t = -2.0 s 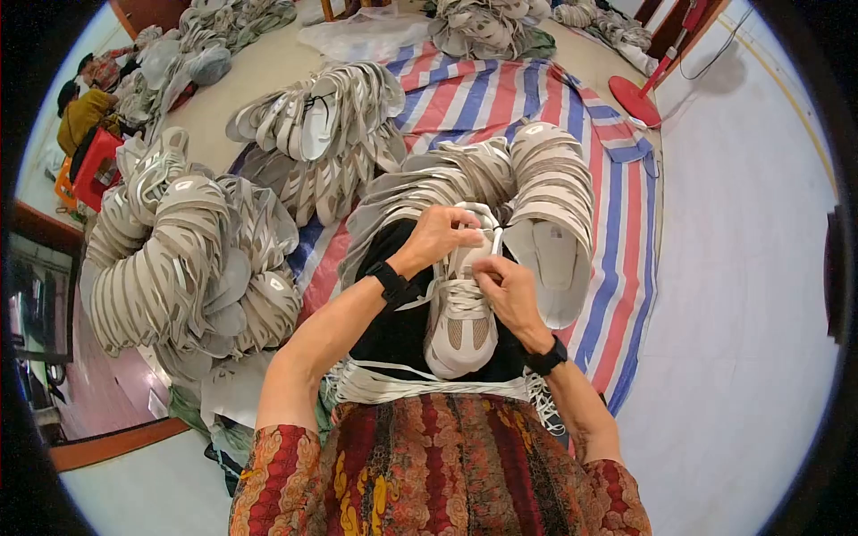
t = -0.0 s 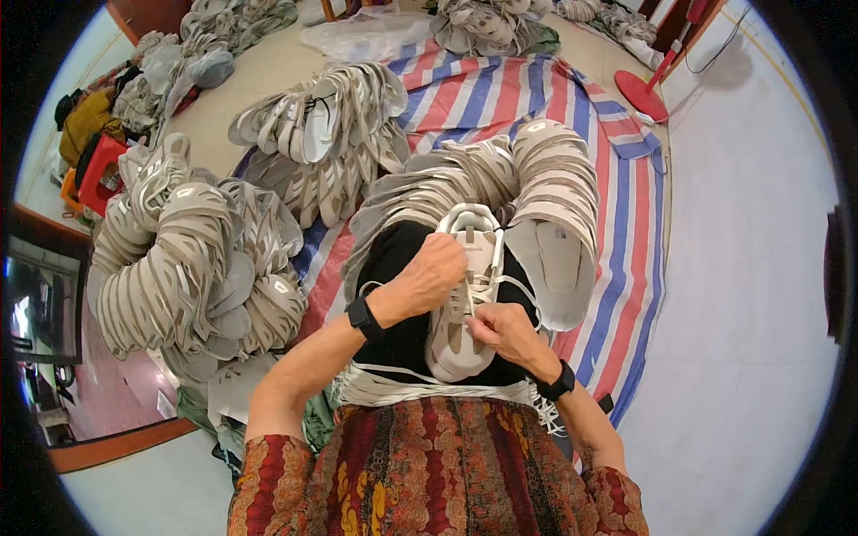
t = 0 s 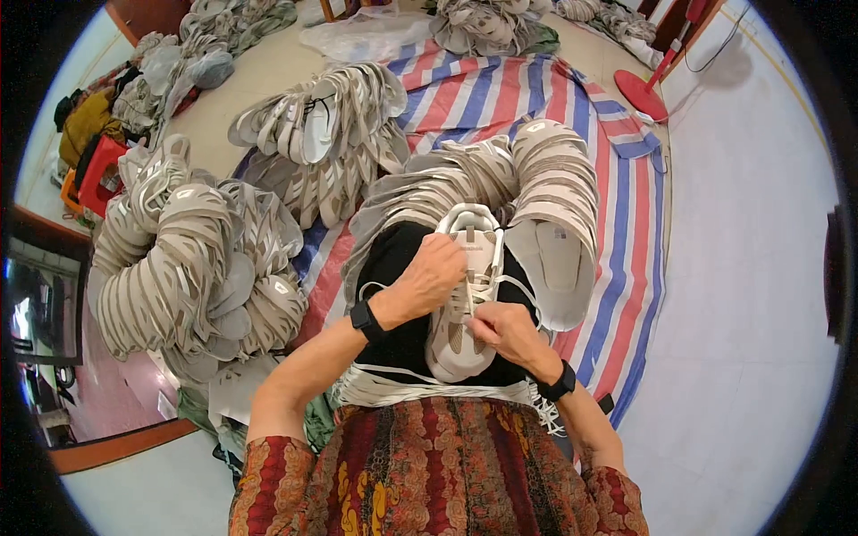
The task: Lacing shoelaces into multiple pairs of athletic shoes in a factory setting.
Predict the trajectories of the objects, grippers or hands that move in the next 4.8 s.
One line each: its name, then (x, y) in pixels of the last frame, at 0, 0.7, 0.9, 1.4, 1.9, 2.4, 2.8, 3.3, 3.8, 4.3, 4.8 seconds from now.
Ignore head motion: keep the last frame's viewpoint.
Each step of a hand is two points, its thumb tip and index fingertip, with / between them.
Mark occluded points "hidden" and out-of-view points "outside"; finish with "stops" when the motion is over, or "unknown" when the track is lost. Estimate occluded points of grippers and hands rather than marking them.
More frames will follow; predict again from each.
left hand: (459, 278)/(457, 274) (451, 272)/(453, 268) (452, 274)/(449, 271) (452, 278)/(450, 277) (448, 267)/(447, 265) (421, 264)/(421, 259) (444, 283)/(449, 271) (443, 289)/(438, 282) (412, 282)/(411, 274) (444, 263)/(441, 258) (380, 255)/(375, 257)
right hand: (472, 322)/(480, 325) (505, 260)/(510, 261) (585, 232)/(589, 226) (482, 271)/(483, 260) (493, 260)/(486, 246) (528, 251)/(523, 228) (491, 271)/(492, 260) (476, 264)/(478, 256) (522, 242)/(522, 231) (525, 277)/(526, 263) (532, 288)/(530, 280)

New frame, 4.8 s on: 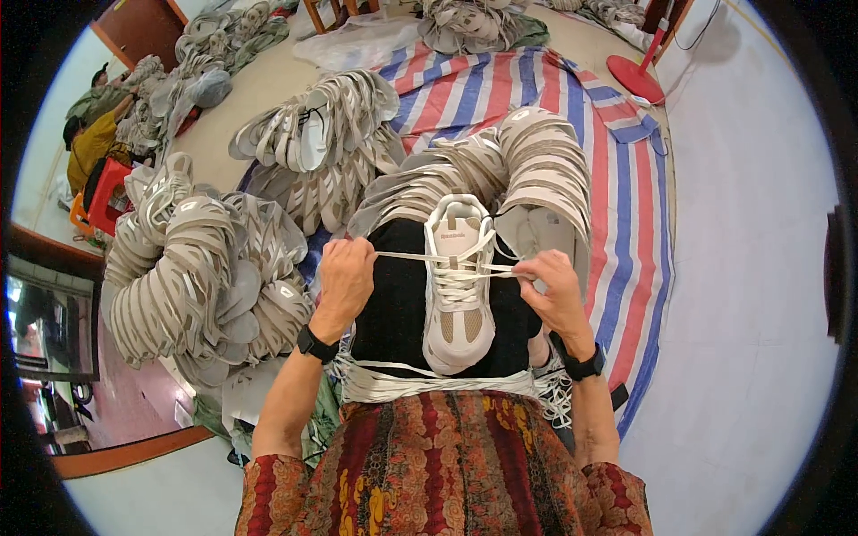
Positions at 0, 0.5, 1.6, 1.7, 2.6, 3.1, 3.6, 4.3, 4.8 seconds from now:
left hand: (374, 251)/(369, 254) (266, 261)/(264, 265) (437, 268)/(435, 261) (434, 273)/(435, 263) (428, 275)/(436, 265) (427, 251)/(405, 268) (398, 260)/(378, 273) (432, 270)/(431, 258) (235, 362)/(237, 367)
right hand: (527, 275)/(523, 266) (489, 277)/(491, 268) (491, 258)/(495, 250) (480, 276)/(482, 267) (473, 275)/(478, 267) (465, 261)/(474, 272) (470, 265)/(473, 275) (491, 272)/(498, 269) (712, 286)/(711, 290)

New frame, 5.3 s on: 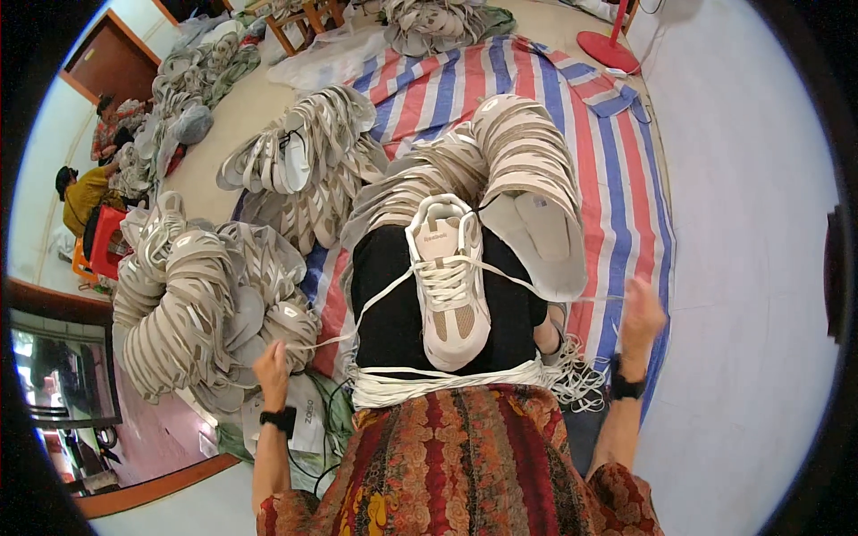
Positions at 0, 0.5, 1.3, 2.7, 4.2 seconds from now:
left hand: (279, 348)/(279, 344) (436, 226)/(443, 231) (414, 254)/(419, 255) (426, 269)/(423, 268) (446, 245)/(444, 240)
right hand: (631, 290)/(635, 276) (478, 260)/(476, 262) (439, 246)/(440, 241) (473, 237)/(475, 234) (498, 226)/(493, 213)

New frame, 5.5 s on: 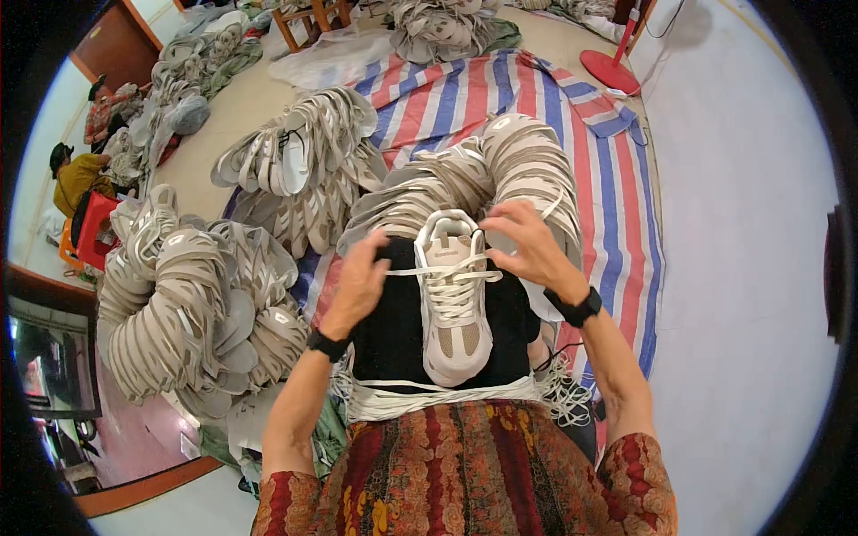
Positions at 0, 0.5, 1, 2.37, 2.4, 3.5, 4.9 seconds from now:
left hand: (385, 262)/(384, 233) (283, 259)/(277, 246) (347, 297)/(349, 302) (456, 244)/(460, 245) (458, 245)/(463, 246) (419, 279)/(421, 284) (406, 292)/(397, 282)
right hand: (491, 249)/(489, 224) (473, 268)/(459, 252) (535, 268)/(535, 267) (481, 263)/(478, 270) (481, 264)/(478, 271) (439, 269)/(437, 265) (465, 252)/(461, 245)

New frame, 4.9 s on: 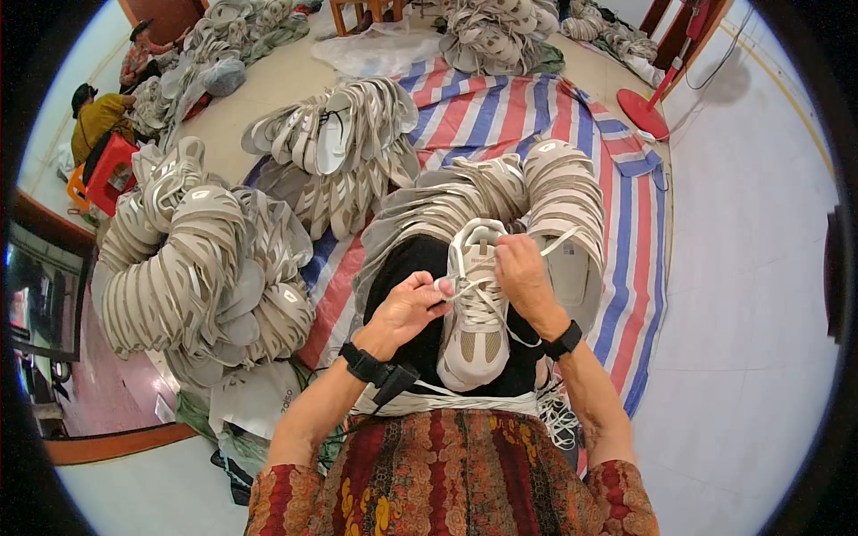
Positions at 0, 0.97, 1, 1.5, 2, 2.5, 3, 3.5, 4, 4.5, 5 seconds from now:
white flat shoelace: (479, 297) (487, 295) (487, 295) (483, 297) (469, 287) (478, 290) (479, 291) (479, 289) (478, 290) (480, 280) (482, 292)
left hand: (437, 292)/(429, 281) (497, 268)/(498, 266) (499, 268)/(498, 266) (495, 272)/(495, 269) (290, 250)/(287, 251) (372, 261)/(364, 234) (448, 261)/(445, 248) (440, 259)/(431, 247) (417, 268)/(418, 262) (290, 310)/(291, 308) (357, 245)/(355, 245)
right hand: (499, 263)/(498, 256) (535, 264)/(534, 240) (537, 263)/(536, 238) (510, 276)/(506, 254) (501, 265)/(502, 253) (513, 247)/(516, 235) (498, 283)/(504, 275) (506, 264)/(505, 253) (498, 275)/(498, 272) (666, 252)/(665, 251) (602, 320)/(605, 306)

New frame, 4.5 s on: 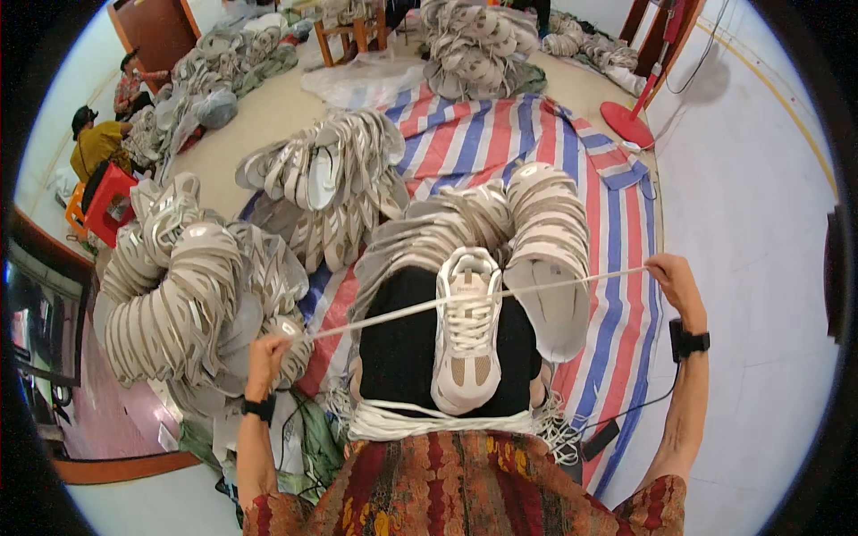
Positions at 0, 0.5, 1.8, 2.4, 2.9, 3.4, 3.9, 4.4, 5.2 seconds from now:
white flat shoelace: (468, 311) (471, 322) (467, 324) (464, 328) (471, 319) (473, 322) (465, 316) (468, 317) (466, 324)
left hand: (289, 346)/(290, 343) (350, 282)/(348, 282) (436, 297)/(438, 302) (444, 297)/(440, 306) (438, 298)/(432, 296) (482, 297)/(484, 294) (385, 251)/(384, 249) (426, 324)/(433, 310) (453, 315)/(453, 303)
right hand: (651, 267)/(650, 266) (590, 340)/(591, 326) (470, 283)/(472, 278) (459, 302)/(448, 294) (526, 255)/(530, 247) (500, 300)/(501, 290) (498, 298)/(495, 295) (507, 311)/(499, 302) (485, 329)/(485, 321)

